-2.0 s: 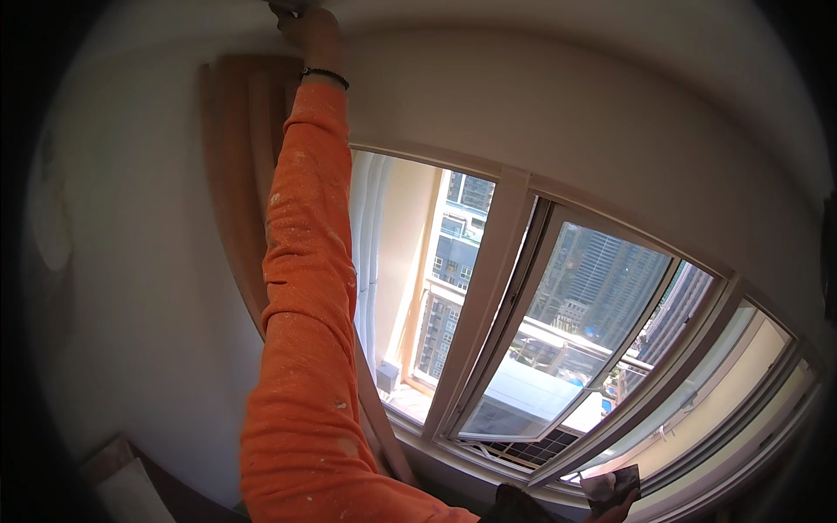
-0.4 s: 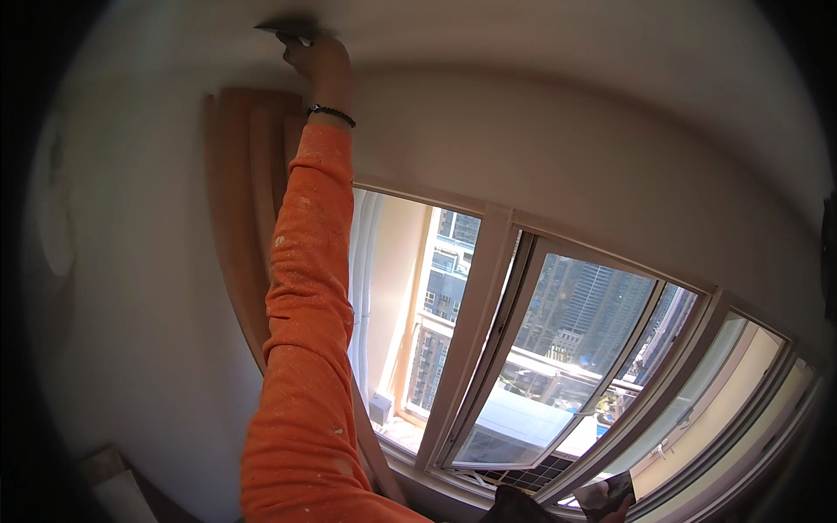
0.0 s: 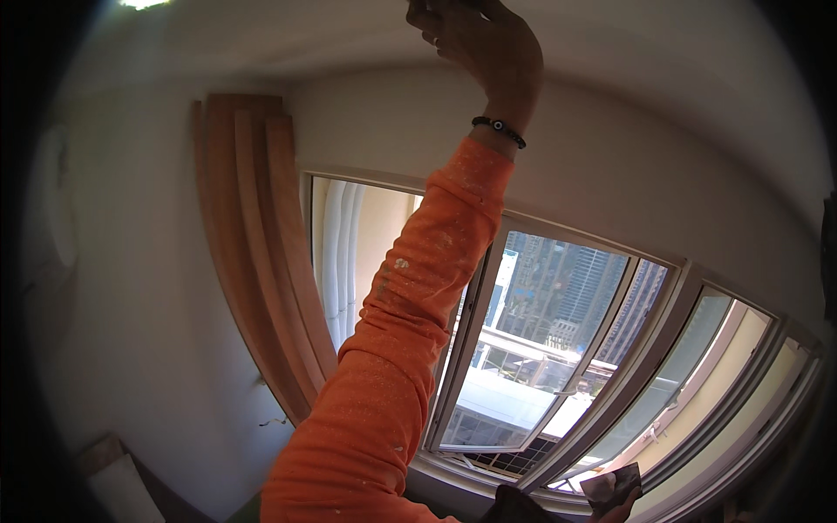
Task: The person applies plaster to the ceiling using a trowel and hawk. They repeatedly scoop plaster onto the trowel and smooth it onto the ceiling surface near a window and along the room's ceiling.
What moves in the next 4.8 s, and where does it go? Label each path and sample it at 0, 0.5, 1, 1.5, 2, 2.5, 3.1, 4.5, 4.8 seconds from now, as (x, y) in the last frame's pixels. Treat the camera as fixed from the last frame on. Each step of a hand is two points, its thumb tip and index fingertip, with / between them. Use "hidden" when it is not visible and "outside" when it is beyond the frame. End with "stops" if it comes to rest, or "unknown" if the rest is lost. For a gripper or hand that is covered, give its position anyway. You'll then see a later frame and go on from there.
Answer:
flat metal plastering blade: (451, 5) (248, 78) (232, 45) (243, 68) (254, 88) (256, 50) (574, 81) (550, 481) (573, 462)
flat metal plastering blade: (611, 488) (592, 477) (598, 478) (603, 479) (587, 469) (599, 482) (613, 499) (610, 485) (580, 507)
left hand: outside (281, 96)/(272, 88) (258, 39)/(247, 34) (441, 1)/outside (293, 104)/(282, 92) (270, 45)/(268, 42) (578, 84)/(542, 47) (547, 471)/(551, 467) (566, 458)/(567, 450)
right hand: (634, 490)/(625, 477) (616, 477)/(608, 467) unknown

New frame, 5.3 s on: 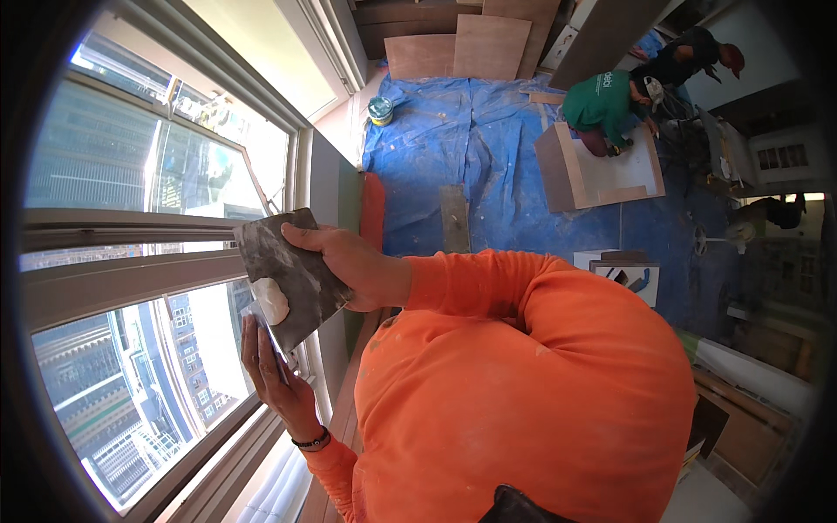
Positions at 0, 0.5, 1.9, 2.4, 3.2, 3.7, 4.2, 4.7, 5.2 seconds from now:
flat metal plastering blade: (273, 345) hidden outside hidden hidden hidden hidden hidden hidden
flat metal plastering blade: (290, 277) (290, 290) (283, 392) hidden hidden hidden hidden hidden hidden
left hand: (271, 354)/(259, 325) (256, 314)/(253, 289) outside unknown
right hand: (286, 222)/(269, 243) (289, 235)/(275, 248) (254, 391)/(262, 373) unknown

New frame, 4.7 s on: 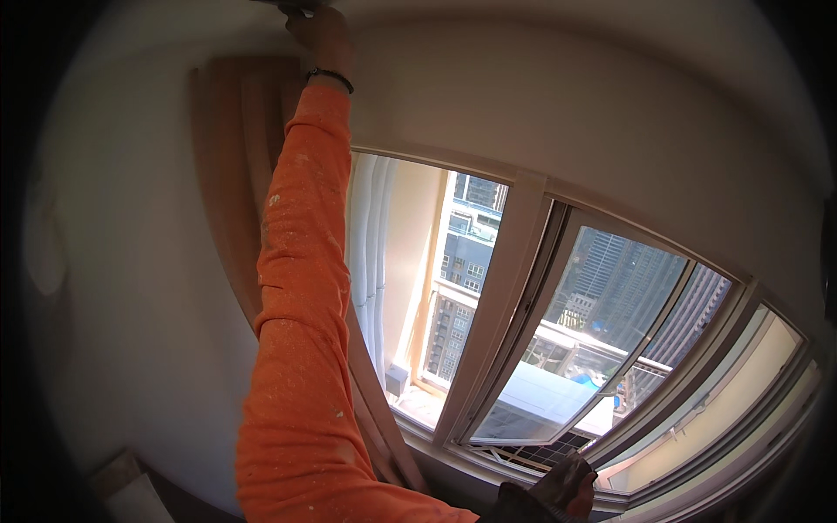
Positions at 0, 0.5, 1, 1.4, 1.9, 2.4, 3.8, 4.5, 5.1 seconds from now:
flat metal plastering blade: (290, 5) (292, 15) (293, 27) outside (283, 18) (307, 41) (723, 285) (410, 460) (250, 42)
flat metal plastering blade: hidden hidden hidden hidden hidden hidden (606, 506) (537, 472) (544, 484)
left hand: (294, 41)/(294, 18) (635, 1)/outside (356, 48)/(343, 44) (304, 25)/(284, 16) outside (352, 56)/(338, 49) (713, 320)/(712, 306) (396, 471)/(413, 449) (258, 43)/(266, 40)

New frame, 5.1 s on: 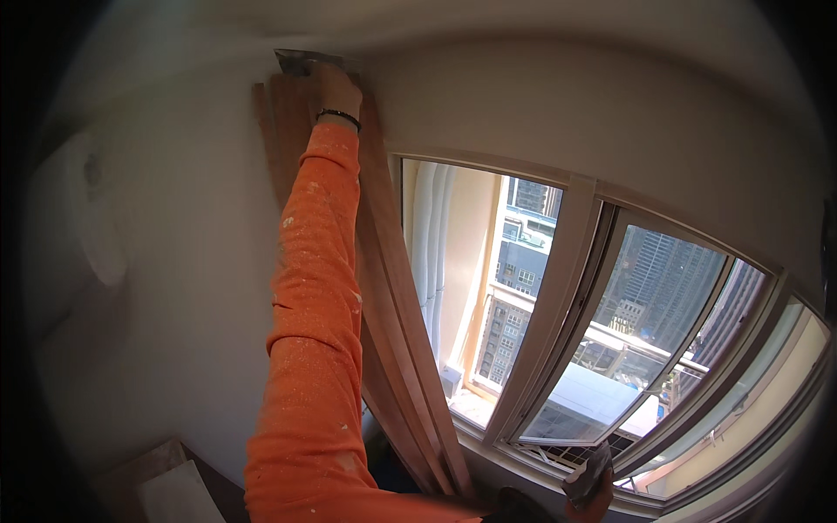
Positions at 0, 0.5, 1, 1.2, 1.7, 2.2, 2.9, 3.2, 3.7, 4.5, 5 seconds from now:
flat metal plastering blade: (306, 61) outside (777, 131) (694, 463) (389, 516) outside outside (186, 519) (177, 513) outside hidden
flat metal plastering blade: (588, 473) (617, 506) (645, 515) (623, 504) (514, 475) (407, 473) (383, 465) (386, 454) (367, 451) outside outside
left hand: (314, 63)/(320, 60) outside (787, 161)/(778, 138) (670, 480)/(699, 455) (387, 519)/(377, 504) outside outside outside/(181, 520) (177, 521)/(172, 517) outside unknown
right hand: (613, 464)/(602, 451) (640, 500)/(635, 484) (654, 518)/(659, 496) (636, 498)/(623, 487) (513, 463)/(493, 454) (407, 460)/(394, 463) (381, 449)/(370, 453) (382, 437)/(373, 441) (363, 431)/(352, 437) outside outside

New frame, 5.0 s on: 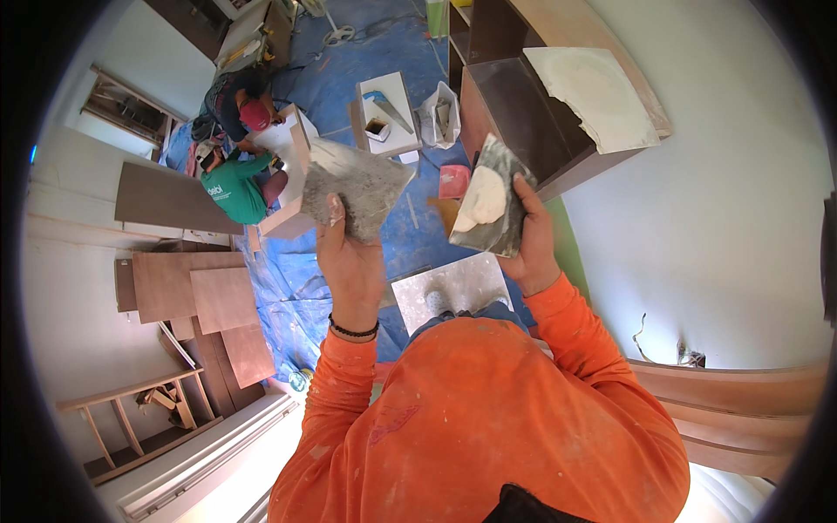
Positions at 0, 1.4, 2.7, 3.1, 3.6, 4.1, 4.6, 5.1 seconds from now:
flat metal plastering blade: (353, 191) (413, 253) (370, 295) (430, 256) (422, 249) (139, 232) hidden hidden
flat metal plastering blade: (493, 199) (490, 258) (471, 154) (474, 161) (453, 171) (508, 142) (598, 128) (605, 126)
left hand: (337, 201)/(339, 179) (395, 264)/(376, 247) (358, 305)/(351, 287) (411, 296)/(430, 248) (405, 279)/(432, 240) (146, 249)/(131, 227) unknown
right hand: (517, 179)/(492, 168) (486, 221)/(470, 239) (501, 126)/(465, 129) (490, 123)/(460, 127) (477, 136)/(454, 137) (549, 125)/(521, 113) (636, 120)/(613, 100) (648, 113)/(618, 92)

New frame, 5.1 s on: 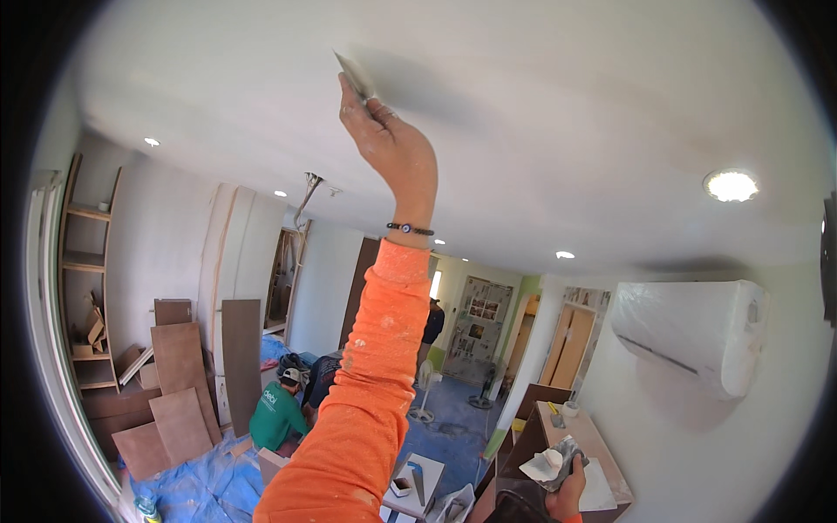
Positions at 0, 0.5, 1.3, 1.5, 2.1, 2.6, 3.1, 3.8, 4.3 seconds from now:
flat metal plastering blade: (357, 80) (406, 57) (654, 96) (655, 152) (324, 57) (673, 120) (548, 143) (363, 84) (548, 49)
flat metal plastering blade: (553, 464) (551, 465) (574, 493) (565, 496) (545, 484) (549, 494) (538, 489) (509, 480) (519, 481)
left hand: (374, 105)/(341, 77) (453, 105)/(420, 72) (662, 127)/(666, 81) (649, 173)/(682, 152) (353, 69)/(313, 56) (662, 148)/(693, 117) (532, 164)/(574, 132) (384, 106)/(358, 66) (563, 84)/(547, 30)
right hand: (578, 453)/(564, 447) (576, 456)/(564, 448) (601, 490)/(592, 480) (591, 493)/(582, 483) (571, 478)/(561, 471) (574, 489)/(564, 480) (560, 477)/(548, 473) (537, 470)/(526, 466) (546, 476)/(536, 470)

